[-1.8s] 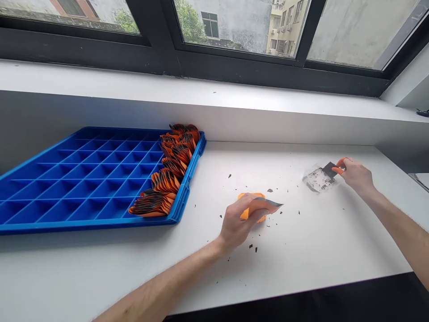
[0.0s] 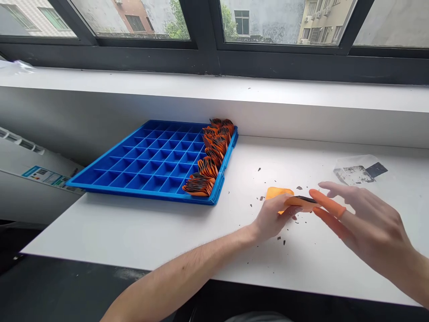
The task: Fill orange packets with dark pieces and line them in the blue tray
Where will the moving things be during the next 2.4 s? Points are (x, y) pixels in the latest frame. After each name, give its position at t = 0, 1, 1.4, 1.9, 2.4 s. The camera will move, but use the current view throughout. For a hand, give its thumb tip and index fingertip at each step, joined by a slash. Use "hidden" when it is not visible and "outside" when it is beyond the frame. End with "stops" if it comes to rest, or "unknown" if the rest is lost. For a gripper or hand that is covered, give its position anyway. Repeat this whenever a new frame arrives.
orange paper packet: (301, 203) (302, 209) (300, 212) (299, 213) (296, 208)
left hand: (301, 206)/(307, 208) (302, 212)/(307, 208) (304, 217)/(312, 209) (306, 216)/(310, 212) (296, 197)/(298, 202)
right hand: (322, 206)/(316, 202) (323, 224)/(313, 214) (335, 226)/(313, 212) (317, 227)/(299, 214) (312, 200)/(302, 199)

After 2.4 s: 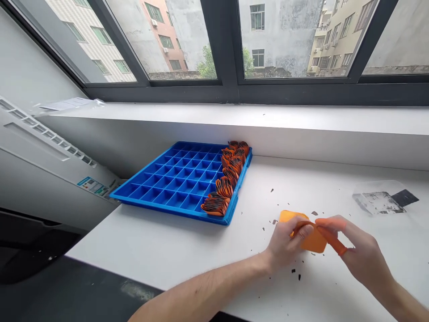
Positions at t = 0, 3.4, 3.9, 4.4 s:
left hand: (311, 225)/(314, 230) (217, 159)/(220, 164) (217, 162)/(223, 153) (215, 163)/(219, 146)

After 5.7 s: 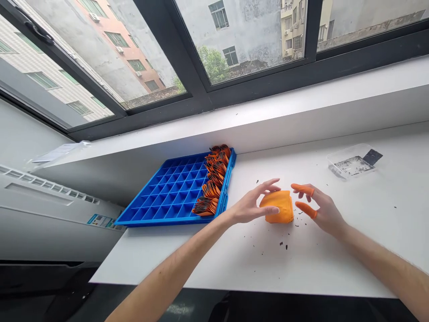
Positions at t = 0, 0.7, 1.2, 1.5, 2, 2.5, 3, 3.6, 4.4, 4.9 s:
orange paper packet: (279, 205) (285, 195) (250, 180) (263, 189) (280, 201) (276, 200) (277, 201) (278, 201) (279, 199) (282, 201)
orange paper packet: hidden hidden (284, 202) (283, 211) stops
thin dark square piece: (372, 157) (372, 157) (372, 157) (372, 157) (372, 157) (372, 157) (372, 157) (379, 144) (281, 191) (276, 198)
left hand: (280, 211)/(283, 183) (284, 194)/(279, 200) (245, 175)/(244, 174) (261, 183)/(262, 186) (278, 200)/(271, 207) (277, 198)/(280, 198) (278, 199)/(281, 200) (280, 199)/(284, 200) (284, 202)/(283, 200) (286, 205)/(285, 204)
right hand: (296, 200)/(291, 189) (291, 200)/(291, 208) (302, 199)/(284, 191) (296, 207)/(282, 196) (286, 203)/(281, 206) (288, 198)/(284, 201) (364, 140)/(372, 147) (382, 144)/(389, 147) (291, 183)/(294, 190) (284, 191)/(286, 195)

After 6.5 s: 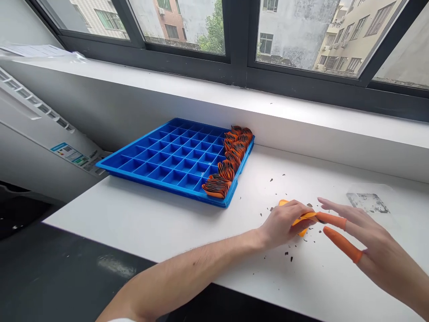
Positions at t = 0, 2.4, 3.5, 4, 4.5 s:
orange paper packet: (305, 217) (216, 147) (217, 146) (221, 145) hidden
left hand: (315, 221)/(315, 217) (211, 143)/(219, 148) (217, 142)/(218, 148) (217, 141)/(221, 134) (170, 190)/(179, 179)

